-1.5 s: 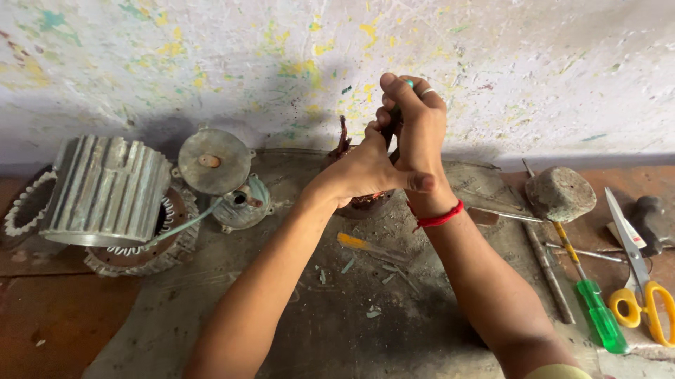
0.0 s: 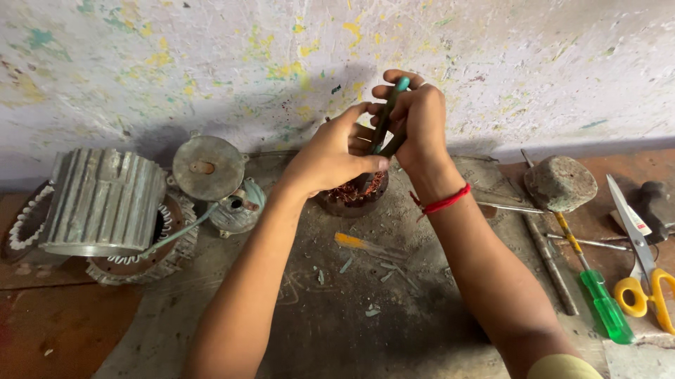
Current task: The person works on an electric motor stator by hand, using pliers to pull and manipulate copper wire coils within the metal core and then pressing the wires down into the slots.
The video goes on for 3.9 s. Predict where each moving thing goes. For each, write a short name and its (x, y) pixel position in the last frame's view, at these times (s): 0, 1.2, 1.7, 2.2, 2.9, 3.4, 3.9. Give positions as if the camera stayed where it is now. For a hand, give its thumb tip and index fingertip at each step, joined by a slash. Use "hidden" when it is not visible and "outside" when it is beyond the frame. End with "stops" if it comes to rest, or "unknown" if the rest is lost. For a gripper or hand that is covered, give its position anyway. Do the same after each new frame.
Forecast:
green-handled pliers: (382, 140) (361, 140) (358, 138) (369, 144) (376, 145) (384, 139) (368, 137)
left hand: (388, 164)/(377, 106) (356, 138)/(357, 107) (359, 143)/(346, 106) (390, 197)/(364, 78) (386, 171)/(376, 122) (383, 157)/(377, 115) (361, 167)/(363, 142)
right hand: (400, 110)/(387, 74) (372, 128)/(362, 66) (366, 137)/(359, 69) (376, 93)/(372, 79) (377, 87)/(385, 89) (395, 99)/(388, 75) (375, 123)/(365, 77)

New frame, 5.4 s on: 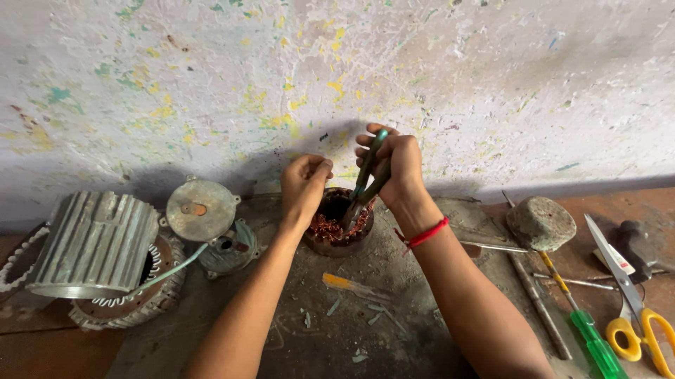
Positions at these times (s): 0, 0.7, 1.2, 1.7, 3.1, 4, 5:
green-handled pliers: (367, 182) (363, 182) (359, 186) (371, 184) (337, 187) (370, 187) (346, 181)
right hand: (382, 149)/(369, 127) (375, 154)/(372, 131) (369, 163)/(368, 141) (385, 151)/(390, 134) (347, 181)/(327, 130) (388, 161)/(386, 143) (356, 175)/(346, 107)

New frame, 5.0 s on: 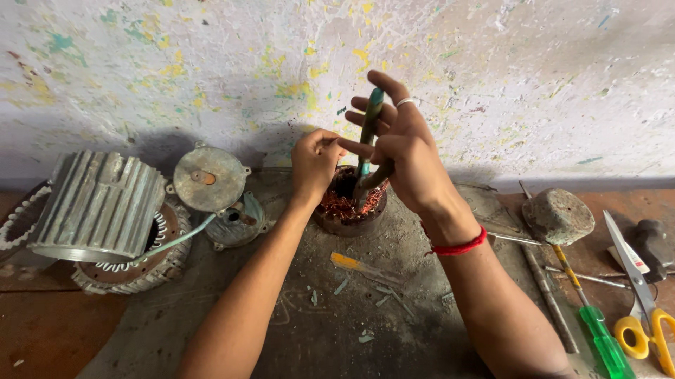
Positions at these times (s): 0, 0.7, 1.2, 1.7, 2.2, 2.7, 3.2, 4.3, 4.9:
green-handled pliers: (368, 156) (360, 154) (362, 154) (359, 151) (368, 161) (380, 163) (385, 162) (381, 162) (366, 155)
right hand: (380, 150)/(375, 74) (338, 152)/(355, 93) (351, 157)/(352, 97) (355, 184)/(362, 98) (383, 155)/(373, 110) (395, 139)/(392, 117) (401, 131)/(400, 113) (399, 137)/(385, 102) (388, 146)/(387, 76)

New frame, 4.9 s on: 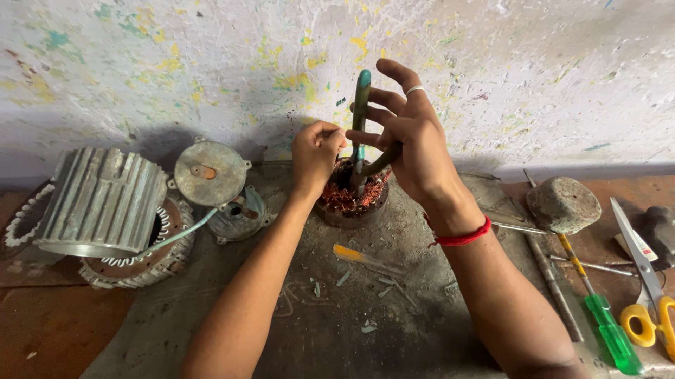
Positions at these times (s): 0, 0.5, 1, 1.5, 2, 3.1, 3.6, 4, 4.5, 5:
green-handled pliers: (363, 145) (354, 150) (343, 150) (353, 154) (357, 154) (383, 157) (369, 160) (383, 158) (383, 153) (369, 157)
right hand: (385, 136)/(382, 64) (358, 146)/(359, 83) (351, 164)/(353, 85) (361, 156)/(347, 93) (366, 163)/(356, 106) (399, 121)/(397, 109) (378, 143)/(375, 124) (397, 121)/(398, 113) (398, 123)/(393, 99) (382, 141)/(364, 86)

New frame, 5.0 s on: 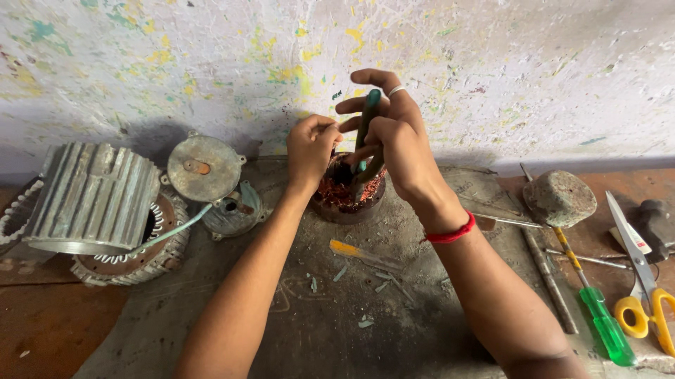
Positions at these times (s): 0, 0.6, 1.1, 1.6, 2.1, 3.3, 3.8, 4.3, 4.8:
green-handled pliers: (364, 149) (362, 143) (351, 146) (358, 149) (370, 157) (356, 149) (349, 148) (355, 158) (364, 161)
right hand: (377, 134)/(359, 77) (371, 140)/(358, 67) (340, 148)/(337, 86) (358, 168)/(362, 100) (387, 129)/(373, 114) (375, 136)/(367, 73) (356, 146)/(358, 79) (357, 172)/(353, 115) (381, 148)/(367, 127)

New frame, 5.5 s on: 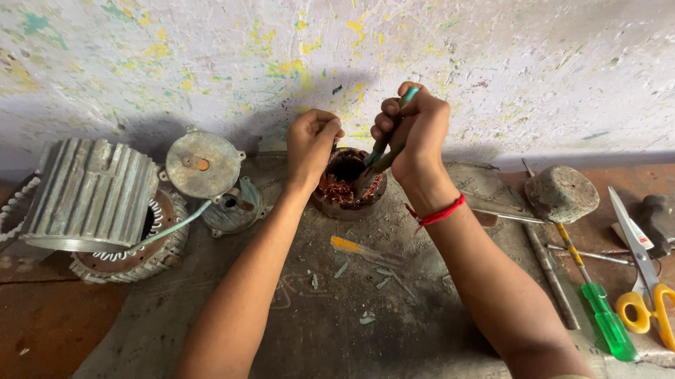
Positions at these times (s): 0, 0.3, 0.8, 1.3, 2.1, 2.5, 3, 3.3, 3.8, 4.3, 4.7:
green-handled pliers: (384, 144) (365, 146) (353, 174) (332, 219) (366, 145) (365, 150) (353, 144) (356, 161) (355, 155) (371, 151) (378, 140)
right hand: (407, 105)/(407, 95) (378, 138)/(355, 94) (343, 195)/(337, 141) (319, 223)/(326, 162) (384, 129)/(363, 93) (394, 123)/(363, 75) (356, 153)/(333, 92) (352, 202)/(359, 109) (348, 173)/(340, 135) (381, 141)/(376, 109) (386, 117)/(384, 87)

